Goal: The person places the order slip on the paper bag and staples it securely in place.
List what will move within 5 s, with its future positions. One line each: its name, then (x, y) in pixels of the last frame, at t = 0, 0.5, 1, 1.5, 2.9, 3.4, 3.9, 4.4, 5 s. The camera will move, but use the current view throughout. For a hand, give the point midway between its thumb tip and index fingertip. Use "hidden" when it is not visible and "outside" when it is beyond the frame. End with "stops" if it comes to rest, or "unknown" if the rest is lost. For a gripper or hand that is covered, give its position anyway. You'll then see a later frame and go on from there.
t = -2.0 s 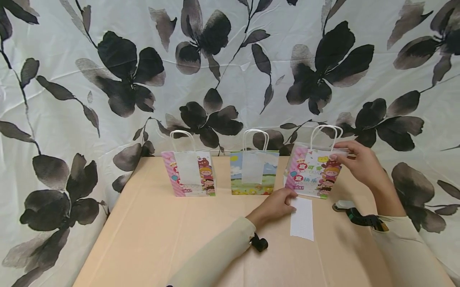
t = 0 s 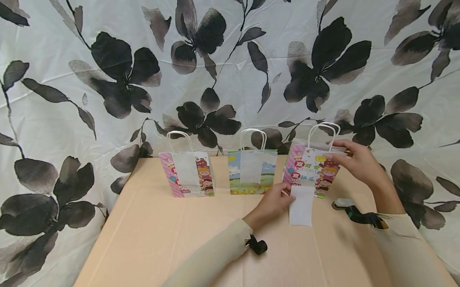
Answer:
white paper order slip: (302, 206) (307, 192) (311, 184) (315, 181) (310, 179) stops
pink cartoon paper bag: (311, 171) (313, 167) (318, 173) (320, 175) (315, 181) (314, 185) stops
left hand: (295, 198) (299, 182) (302, 172) (305, 169) (305, 158) (309, 164) stops
right hand: (330, 150) (324, 154) (325, 156) (323, 161) (327, 165) (325, 169) (325, 168) (327, 168) (349, 167)

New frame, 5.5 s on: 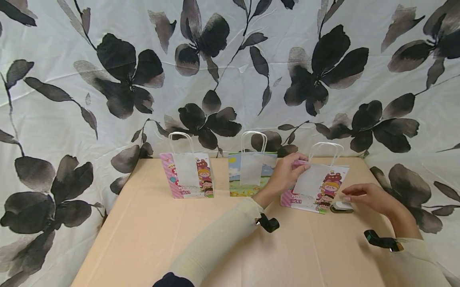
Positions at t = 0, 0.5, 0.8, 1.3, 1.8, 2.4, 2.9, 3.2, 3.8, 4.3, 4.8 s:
small white stapler: (341, 207) (341, 206) (341, 206) (342, 200) (345, 188) (353, 163) (351, 148) (336, 148) (319, 155) (318, 156) (316, 158)
right hand: (345, 197) (346, 205) (346, 208) (346, 201) (349, 188) (359, 160) (357, 144) (341, 144) (324, 148) (324, 149) (321, 152)

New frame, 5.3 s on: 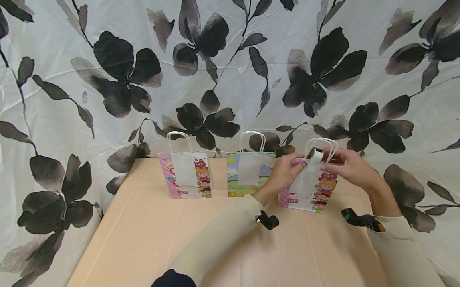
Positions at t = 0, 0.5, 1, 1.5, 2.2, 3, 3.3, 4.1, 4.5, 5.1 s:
small white stapler: (315, 160) (317, 158) (317, 158) (316, 159) (317, 157) (318, 157) (321, 154) (335, 152) (356, 153) (357, 181)
right hand: (321, 160) (319, 161) (317, 162) (315, 164) (317, 163) (318, 162) (318, 158) (332, 152) (351, 154) (357, 182)

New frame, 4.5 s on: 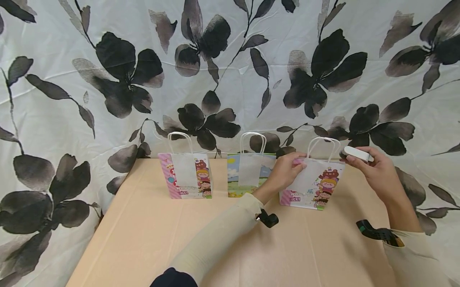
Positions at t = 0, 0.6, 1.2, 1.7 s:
small white stapler: (357, 155) (358, 183) (343, 204) (336, 209)
left hand: (308, 161) (307, 158) (300, 160) (277, 162)
right hand: (351, 156) (358, 184) (341, 205) (333, 212)

